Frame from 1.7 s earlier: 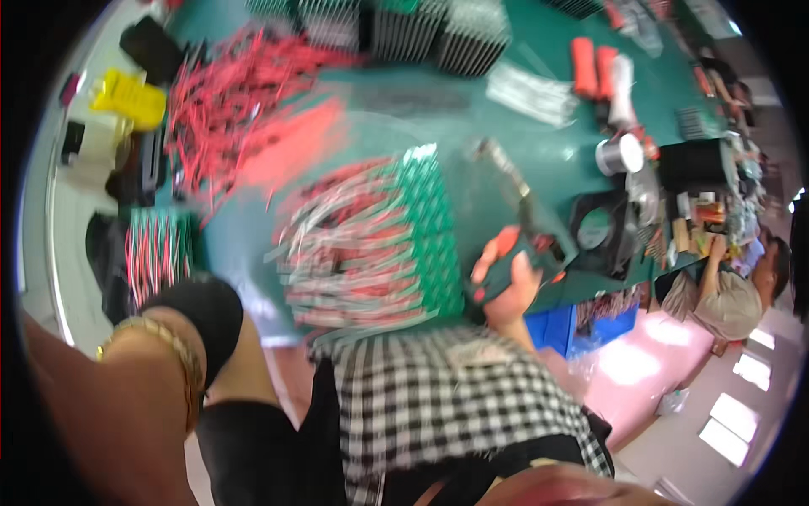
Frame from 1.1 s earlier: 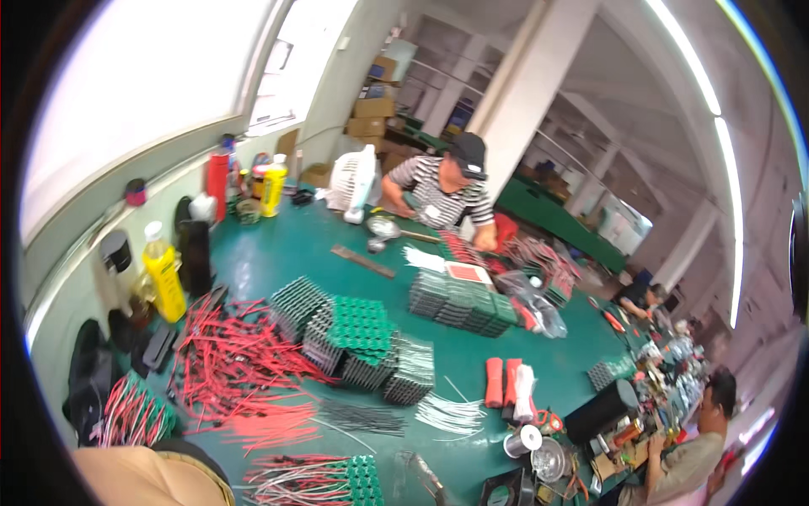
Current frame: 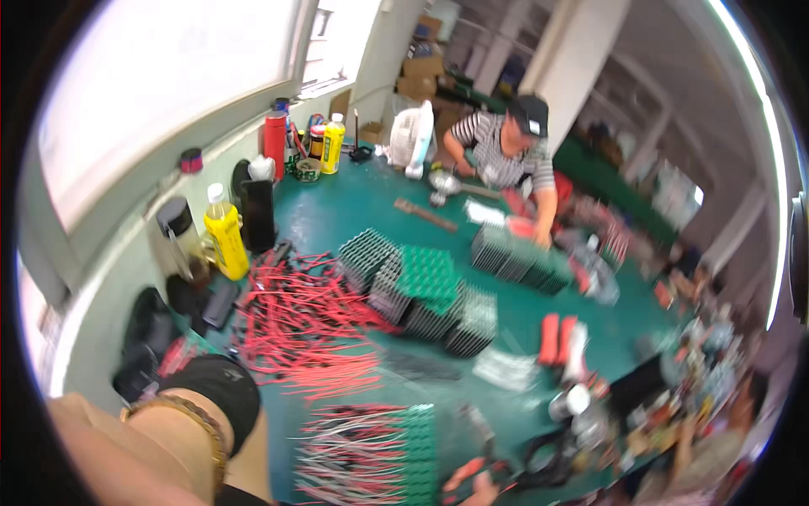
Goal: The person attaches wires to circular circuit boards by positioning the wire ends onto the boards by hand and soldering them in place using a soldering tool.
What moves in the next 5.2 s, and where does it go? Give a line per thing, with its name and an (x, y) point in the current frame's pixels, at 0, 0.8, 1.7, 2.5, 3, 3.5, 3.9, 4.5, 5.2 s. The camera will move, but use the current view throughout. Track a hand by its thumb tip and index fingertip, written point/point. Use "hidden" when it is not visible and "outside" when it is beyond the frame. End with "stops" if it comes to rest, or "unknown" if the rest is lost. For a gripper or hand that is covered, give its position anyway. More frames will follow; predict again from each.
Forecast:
green soldering gun with orange trigger: hidden (491, 464) (501, 462) (492, 462) (494, 460) (471, 473) (467, 472) (464, 472) (482, 469)
red and black wire with connector: hidden hidden (368, 320) (372, 307) (406, 400) (396, 417) stops

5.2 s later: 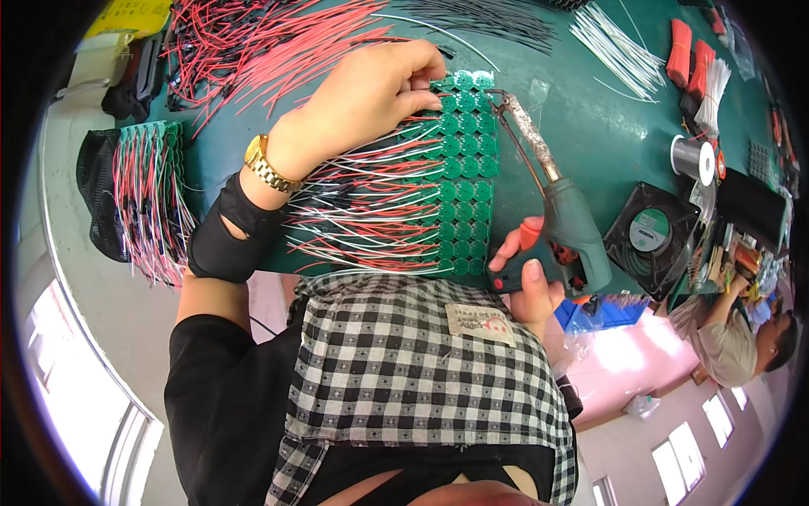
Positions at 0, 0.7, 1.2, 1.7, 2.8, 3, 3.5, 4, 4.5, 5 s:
green soldering gun with orange trigger: (569, 218) (552, 216) (549, 212) (549, 212) (589, 232) (593, 253) (646, 359) (634, 295) (646, 319) (656, 312)
left hand: (435, 97)/(434, 80) (441, 99)/(445, 94) (438, 97)/(442, 92) (443, 94)/(441, 92) (440, 96)/(438, 93) (435, 89)/(433, 84) (406, 20)/(424, 18) (406, 20)/(424, 14) (407, 19)/(430, 12) (402, 4)/(414, 5)
right hand: (529, 263)/(531, 217) (511, 262)/(513, 221) (507, 260)/(508, 234) (506, 263)/(509, 232) (549, 270)/(553, 227) (550, 291)/(559, 247) (617, 345)/(640, 344) (621, 312)/(646, 304) (620, 319)/(636, 309) (646, 321)/(646, 302)

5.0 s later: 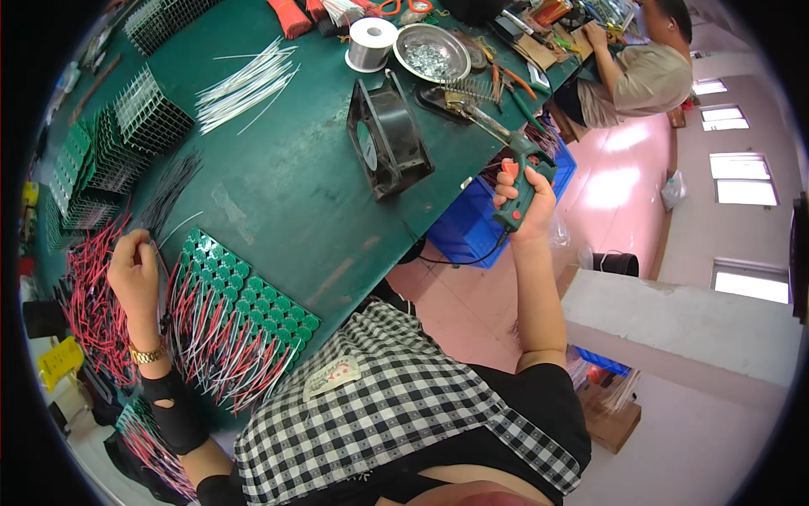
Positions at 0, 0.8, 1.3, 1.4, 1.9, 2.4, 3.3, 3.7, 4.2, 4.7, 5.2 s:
green soldering gun with orange trigger: (527, 154) (558, 166) (572, 228) (569, 225) (393, 224) (379, 212) (358, 211) (350, 213) (329, 217) (319, 254) (315, 263)
red and black wire with connector: hidden hidden (233, 208) (216, 197) (162, 248) (168, 274) (157, 272) (141, 254) (171, 270) (198, 290) (199, 289)
left hand: (139, 244)/(143, 237) (195, 209)/(195, 191) (229, 211)/(221, 207) (215, 195)/(210, 194) (153, 238)/(142, 251) (167, 270)/(166, 266) (161, 275)/(155, 271) (145, 258)/(141, 251) (176, 267)/(171, 265) (204, 279)/(201, 283) (206, 280)/(202, 285)
right hand: (530, 171)/(509, 161) (535, 183)/(526, 184) (541, 238)/(542, 214) (536, 240)/(535, 212) (376, 275)/(365, 236) (367, 263)/(350, 229) (354, 260)/(334, 233) (348, 264)/(331, 237) (330, 275)/(315, 243) (322, 307)/(309, 278) (323, 314)/(311, 301)

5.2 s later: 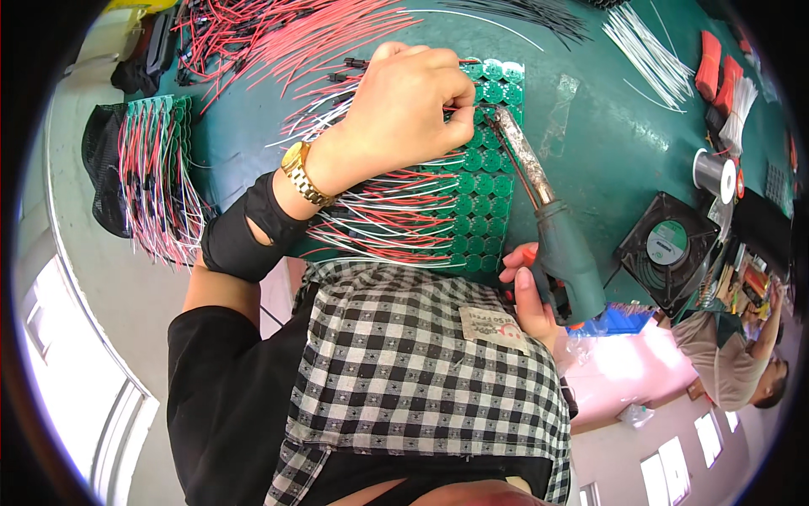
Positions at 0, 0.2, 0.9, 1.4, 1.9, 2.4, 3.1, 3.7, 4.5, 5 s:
green soldering gun with orange trigger: (564, 240) (563, 241) (586, 248) (588, 243) (569, 242) (566, 239) (601, 235) (603, 228) (601, 243) (600, 243)
red and black wire with connector: hidden hidden hidden hidden hidden hidden hidden outside (468, 71) (450, 103)
left hand: (458, 105)/(454, 106) (459, 103)/(455, 103) (460, 103)/(454, 103) (451, 104)/(449, 103) (457, 106)/(451, 106) (456, 105)/(450, 105) (456, 108)/(449, 112) outside (455, 66)/(473, 68) (459, 103)/(454, 100)
right hand: (514, 270)/(520, 251) (510, 270)/(513, 257) (533, 271)/(550, 237) (532, 267)/(548, 236) (516, 272)/(521, 250) (512, 271)/(517, 252) (553, 264)/(563, 229) (562, 248)/(570, 219) (567, 261)/(572, 223) (557, 263)/(569, 229)

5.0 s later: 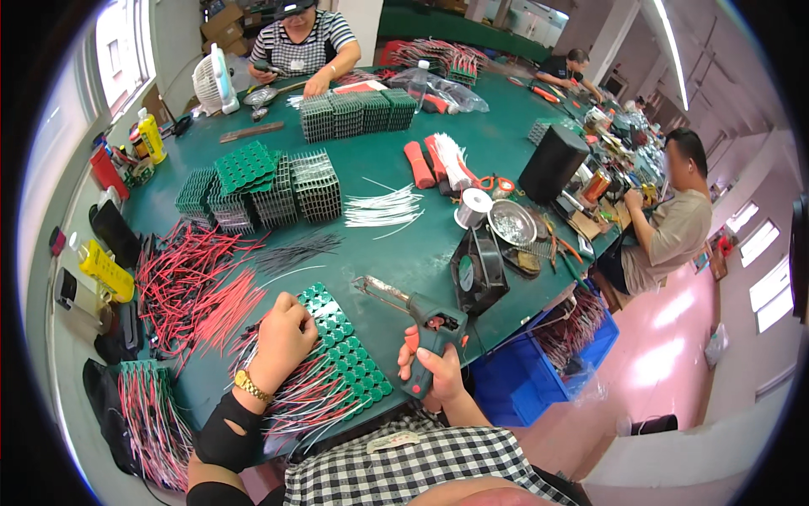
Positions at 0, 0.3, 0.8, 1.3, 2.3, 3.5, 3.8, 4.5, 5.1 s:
green soldering gun with orange trigger: (431, 319) (428, 327) (428, 312) (411, 347) (406, 353) (405, 351) (410, 351) (412, 353) (404, 353)
right hand: (420, 352)/(411, 332) (415, 354)/(406, 333) (422, 355)/(409, 329) (404, 392)/(395, 365) (397, 397)/(392, 377) (399, 395)/(391, 372) (402, 394)/(396, 373) (404, 394)/(397, 372) (395, 397)/(389, 378)

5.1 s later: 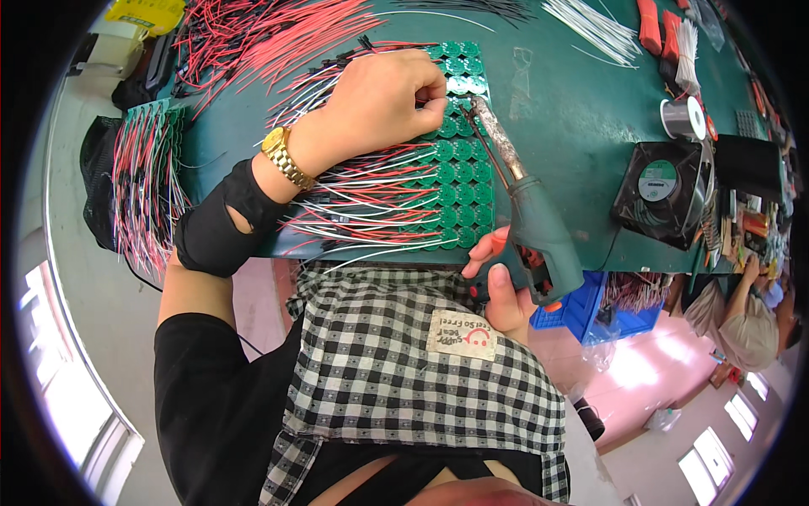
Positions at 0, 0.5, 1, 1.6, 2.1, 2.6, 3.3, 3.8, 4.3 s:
green soldering gun with orange trigger: (540, 218) (537, 221) (527, 218) (545, 226) (548, 234) (557, 232) (567, 245) (580, 255) (568, 264)
red and black wire with connector: hidden hidden hidden hidden hidden outside (446, 120) (442, 161) (442, 99)
left hand: (434, 100)/(429, 94) (435, 102)/(434, 97) (433, 101)/(430, 96) (435, 99)/(431, 97) (433, 111)/(429, 107) outside (423, 80)/(407, 79) (429, 161)/(441, 149) (446, 101)/(452, 87)
right hand: (489, 267)/(497, 234) (489, 268)/(494, 239) (475, 269)/(478, 247) (492, 277)/(505, 225) (498, 277)/(513, 228) (509, 271)/(522, 222) (519, 284)/(529, 231) (529, 286)/(541, 235) (518, 305)/(529, 249)

